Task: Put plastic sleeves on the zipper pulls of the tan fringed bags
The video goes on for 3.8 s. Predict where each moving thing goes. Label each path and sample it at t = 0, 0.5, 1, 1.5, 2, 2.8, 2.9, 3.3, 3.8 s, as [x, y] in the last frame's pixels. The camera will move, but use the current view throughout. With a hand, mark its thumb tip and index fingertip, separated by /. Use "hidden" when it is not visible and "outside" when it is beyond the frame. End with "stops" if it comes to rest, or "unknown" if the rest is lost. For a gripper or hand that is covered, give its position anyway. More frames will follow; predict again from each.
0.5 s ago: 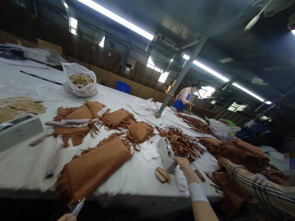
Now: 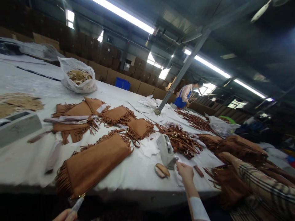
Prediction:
short clear plastic sleeve: hidden [74, 202] [76, 203] [76, 202] [76, 202] [75, 205] [76, 205] [80, 204] [77, 216]

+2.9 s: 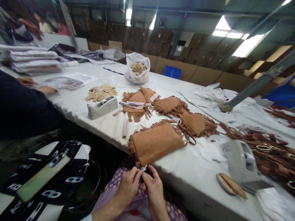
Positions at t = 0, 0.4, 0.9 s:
short clear plastic sleeve: [142, 171] [145, 172] [145, 180]
left hand: [139, 171]/[141, 176] [145, 171]/[141, 180] [145, 178]/[145, 176]
right hand: [144, 171]/[148, 164] [145, 169]/[151, 163] [148, 165]/[148, 173]

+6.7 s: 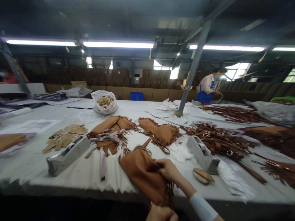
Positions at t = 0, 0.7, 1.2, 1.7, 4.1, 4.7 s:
tan fringed bag: [145, 174] [146, 162] [145, 161] [146, 163] [147, 163] [144, 160]
long clear plastic sleeve: hidden [168, 210] [164, 210] [157, 220] [150, 220] outside
left hand: [167, 201]/[169, 199] [153, 183]/[155, 186] [165, 196]/[164, 205] [160, 200]/[160, 207] [155, 191]/[156, 196] [154, 185]/[153, 193]
right hand: [158, 167]/[156, 167] [165, 204]/[161, 212] [162, 206]/[158, 218] [165, 199]/[161, 207] [153, 192]/[151, 180] [153, 186]/[153, 178]

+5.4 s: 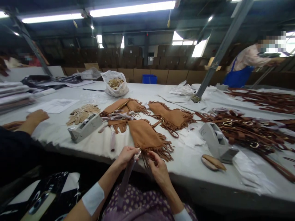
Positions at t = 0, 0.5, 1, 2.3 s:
long clear plastic sleeve: [129, 173] [129, 182] [129, 180] [124, 183]
left hand: [142, 151]/[141, 156] [139, 155]/[137, 160] [139, 152]/[139, 159] [134, 159]/[135, 166]
right hand: [149, 159]/[148, 152] [141, 157]/[138, 151] [141, 153]/[139, 149] [133, 155]/[135, 164]

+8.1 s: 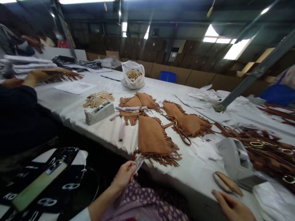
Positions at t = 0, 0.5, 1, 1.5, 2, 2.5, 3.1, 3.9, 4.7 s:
long clear plastic sleeve: [136, 168] [133, 163] [133, 160] [132, 159] [132, 159] [127, 172] [134, 161] [134, 161] [123, 184]
left hand: [137, 164]/[137, 165] [135, 164]/[134, 160] [133, 162]/[134, 157] [133, 162]/[134, 159] [132, 162]/[133, 156] [133, 160]/[134, 161] [137, 158]/[134, 163] [136, 159]/[134, 166] [136, 165]/[136, 172]

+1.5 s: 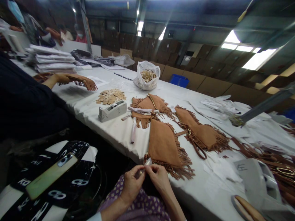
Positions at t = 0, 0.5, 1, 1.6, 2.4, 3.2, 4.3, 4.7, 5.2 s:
tan fringed bag: [164, 144] [164, 144] [164, 144] [164, 144] [164, 144] [165, 149] [167, 149] [166, 149] [167, 155]
long clear plastic sleeve: [145, 167] [144, 167] [139, 180] [147, 169] [147, 170] [135, 194] [156, 199] [161, 201] hidden
left hand: [145, 171]/[146, 168] [144, 171]/[145, 163] [146, 169]/[146, 170] [150, 167]/[146, 172] [149, 168]/[146, 175] [149, 174]/[148, 182] [139, 184]/[139, 179] [162, 180]/[158, 179] [168, 200]/[166, 208]
right hand: [146, 164]/[146, 173] [145, 165]/[149, 176] [146, 166]/[147, 177] [149, 169]/[149, 178] [155, 174]/[156, 169] [153, 169]/[152, 171] [165, 176]/[167, 180] [166, 183]/[170, 174] [169, 196]/[165, 187]

